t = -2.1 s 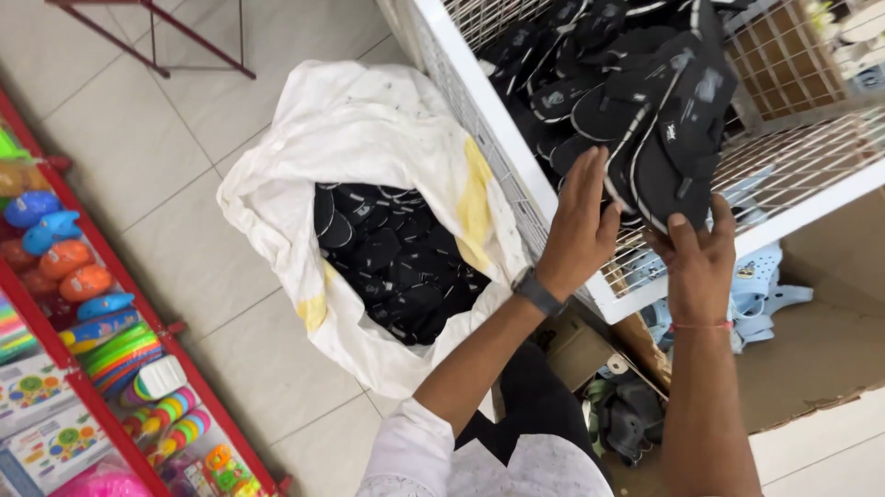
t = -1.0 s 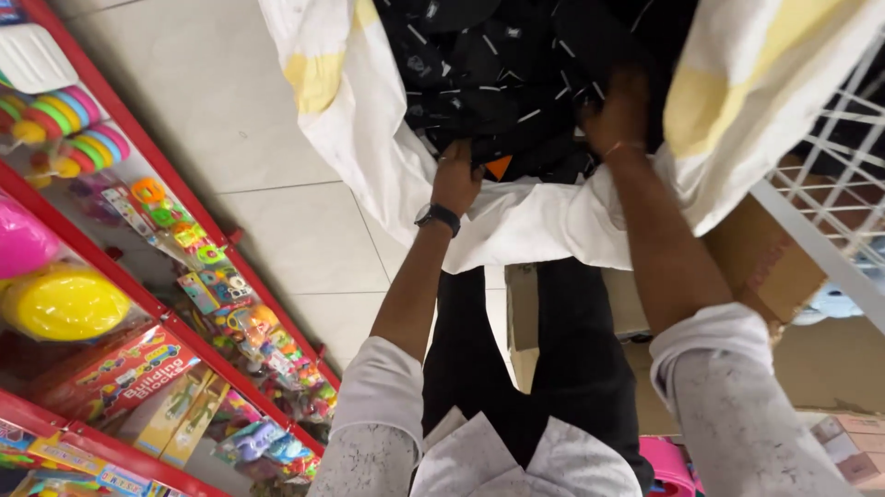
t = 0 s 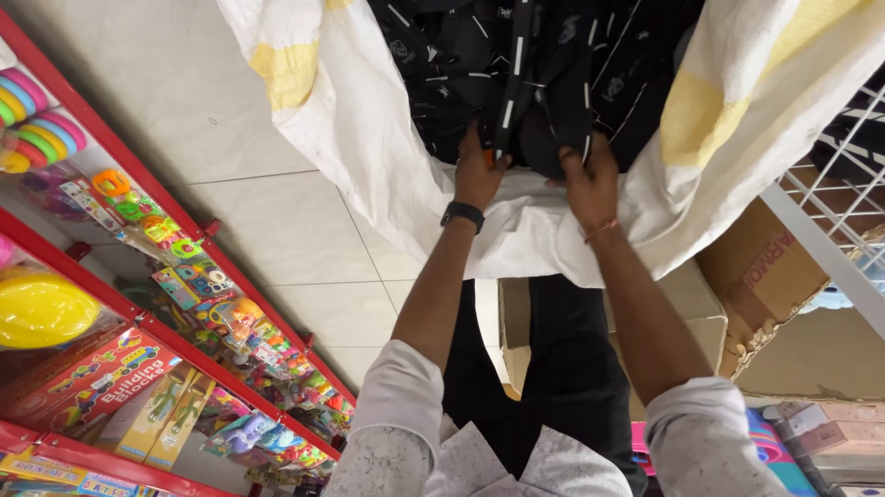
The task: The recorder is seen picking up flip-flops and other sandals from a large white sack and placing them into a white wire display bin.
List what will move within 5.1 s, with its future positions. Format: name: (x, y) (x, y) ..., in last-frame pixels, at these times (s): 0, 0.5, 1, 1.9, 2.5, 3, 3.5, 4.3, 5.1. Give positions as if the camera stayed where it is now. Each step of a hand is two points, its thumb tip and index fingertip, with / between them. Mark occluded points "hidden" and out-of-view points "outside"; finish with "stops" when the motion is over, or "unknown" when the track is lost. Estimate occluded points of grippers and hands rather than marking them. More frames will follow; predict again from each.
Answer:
pair of black flip-flops: (546, 86) (551, 114) (569, 196) outside hidden hidden hidden hidden hidden
pair of black flip-flops: hidden hidden hidden hidden hidden hidden (452, 79) (445, 135) (439, 108)
left hand: (511, 155)/(473, 119) (449, 165)/(430, 146) (475, 182)/(407, 147) unknown
right hand: (564, 151)/(568, 134) (590, 196)/(598, 166) (662, 270)/(669, 241) outside outside (545, 100)/(535, 87) (484, 102)/(506, 49) (494, 98)/(488, 93) (514, 129)/(526, 100)

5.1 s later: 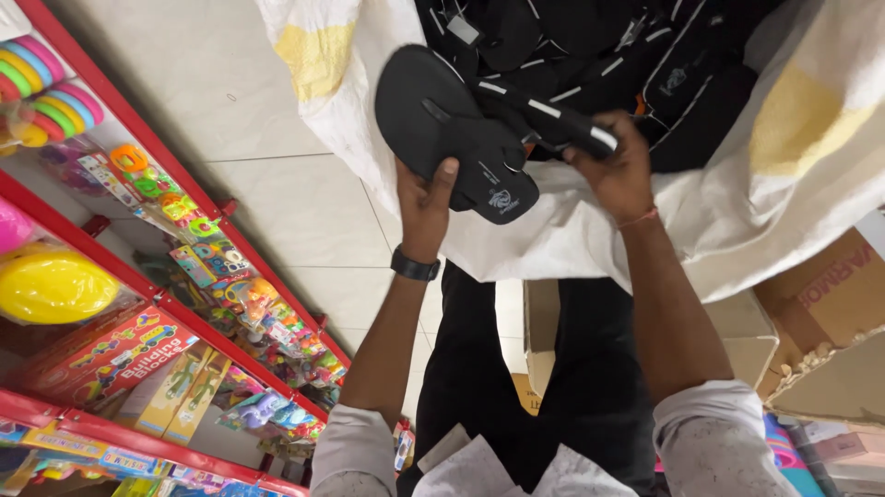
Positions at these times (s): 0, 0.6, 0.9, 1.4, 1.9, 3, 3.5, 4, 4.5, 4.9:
pair of black flip-flops: (487, 131) (624, 193) outside hidden hidden hidden hidden hidden hidden hidden
pair of black flip-flops: hidden hidden hidden hidden hidden (500, 10) (497, 22) (490, 34) (491, 88) (491, 116)
left hand: (454, 162)/(423, 125) (536, 219)/(486, 117) (814, 295)/(834, 117) unknown
right hand: (562, 158)/(578, 129) (772, 188)/(794, 153) outside unknown

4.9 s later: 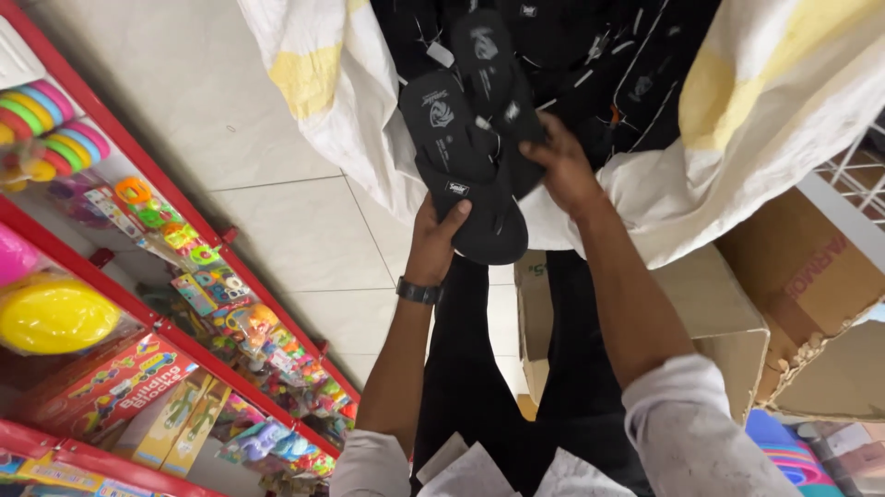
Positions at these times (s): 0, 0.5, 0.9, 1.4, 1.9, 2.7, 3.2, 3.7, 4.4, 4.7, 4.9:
pair of black flip-flops: (477, 138) (599, 176) hidden outside hidden hidden hidden hidden hidden hidden hidden
pair of black flip-flops: hidden hidden hidden hidden (483, 104) (470, 106) (466, 141) (472, 153) (676, 182) hidden hidden
left hand: (467, 201)/(460, 172) (517, 264)/(474, 191) unknown
right hand: (524, 144)/(521, 110) (665, 272)/(724, 215) unknown

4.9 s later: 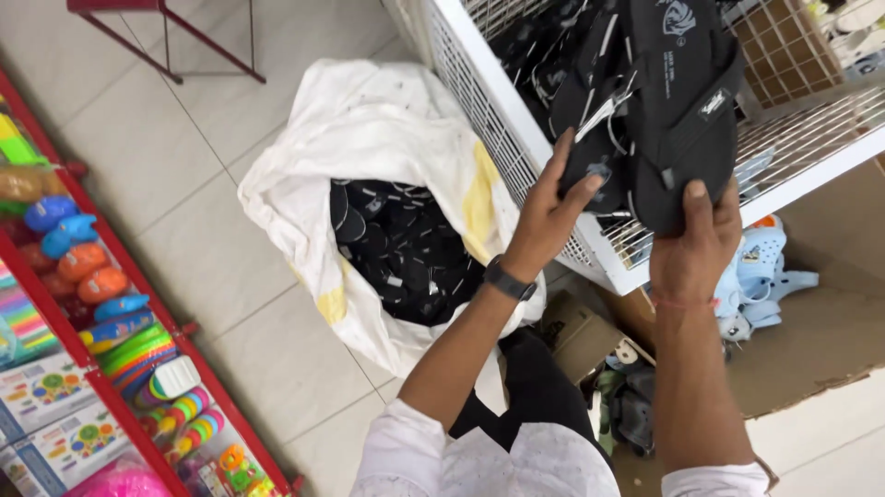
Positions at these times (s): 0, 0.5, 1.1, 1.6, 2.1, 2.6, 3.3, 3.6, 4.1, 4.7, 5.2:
pair of black flip-flops: (650, 110) (595, 125) hidden hidden hidden hidden hidden hidden hidden hidden hidden
pair of black flip-flops: hidden hidden hidden hidden hidden (410, 284) (428, 300) (422, 319) (433, 348) (412, 358) (406, 368)
left hand: (590, 179)/(563, 133) (443, 306)/(433, 290) (393, 331)/(377, 326) (365, 273)/(345, 268) (353, 274)/(342, 272) (420, 316)/(414, 310) (426, 358)/(421, 357) (412, 366)/(411, 364) (436, 366)/(426, 378) (405, 390)/(393, 378) (374, 420)/(361, 394)
right hand: (689, 182)/(699, 145) (554, 260)/(561, 241) (429, 328)/(427, 321) (420, 218)/(417, 223) unknown

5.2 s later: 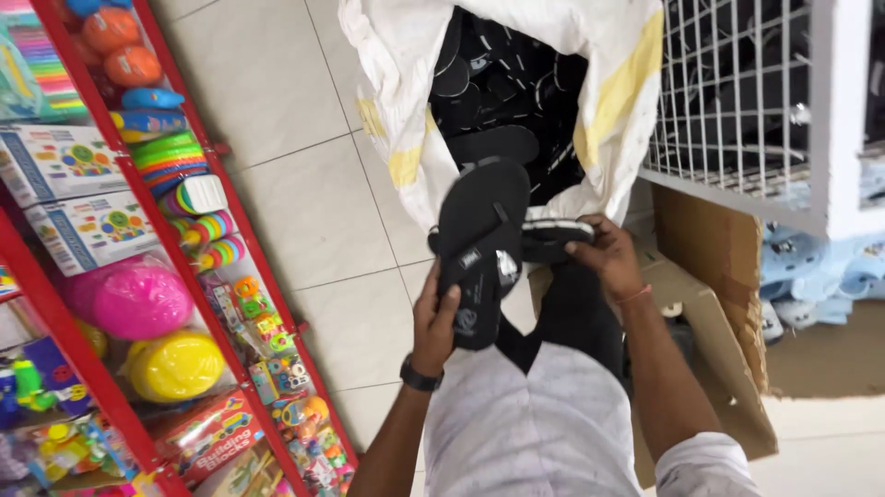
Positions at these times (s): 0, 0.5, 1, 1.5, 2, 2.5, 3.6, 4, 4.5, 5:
pair of black flip-flops: (501, 248) (646, 274) (730, 333) outside outside outside outside hidden hidden hidden
left hand: (456, 292)/(444, 258) (565, 281)/(558, 220) (651, 379)/(657, 284) outside outside outside outside outside outside outside
right hand: (569, 252)/(575, 228) (805, 233)/(826, 222) (777, 440)/(810, 367) outside outside (816, 56)/outside outside outside outside outside

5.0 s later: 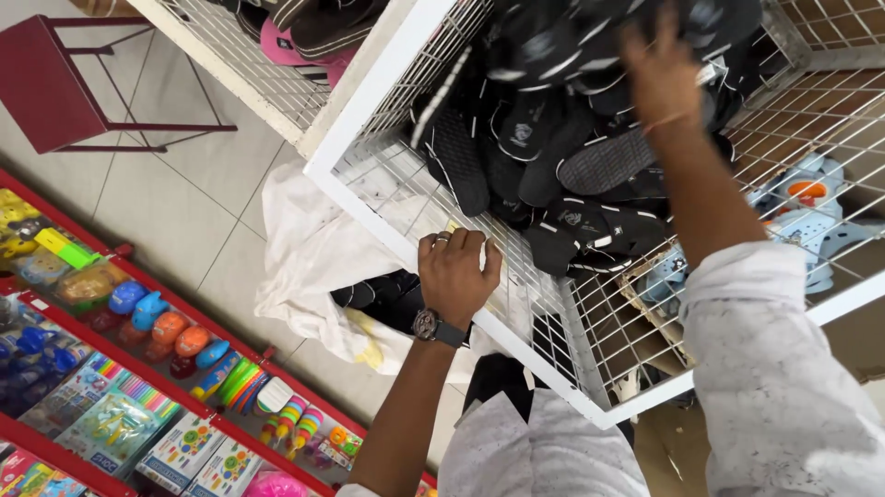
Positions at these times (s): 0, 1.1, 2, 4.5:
left hand: (487, 240)/(479, 245) (497, 239)/(486, 243) (495, 251)/(481, 258) (424, 417)/(417, 403)
right hand: (654, 70)/(629, 38) (792, 111)/(833, 58) (659, 12)/outside unknown

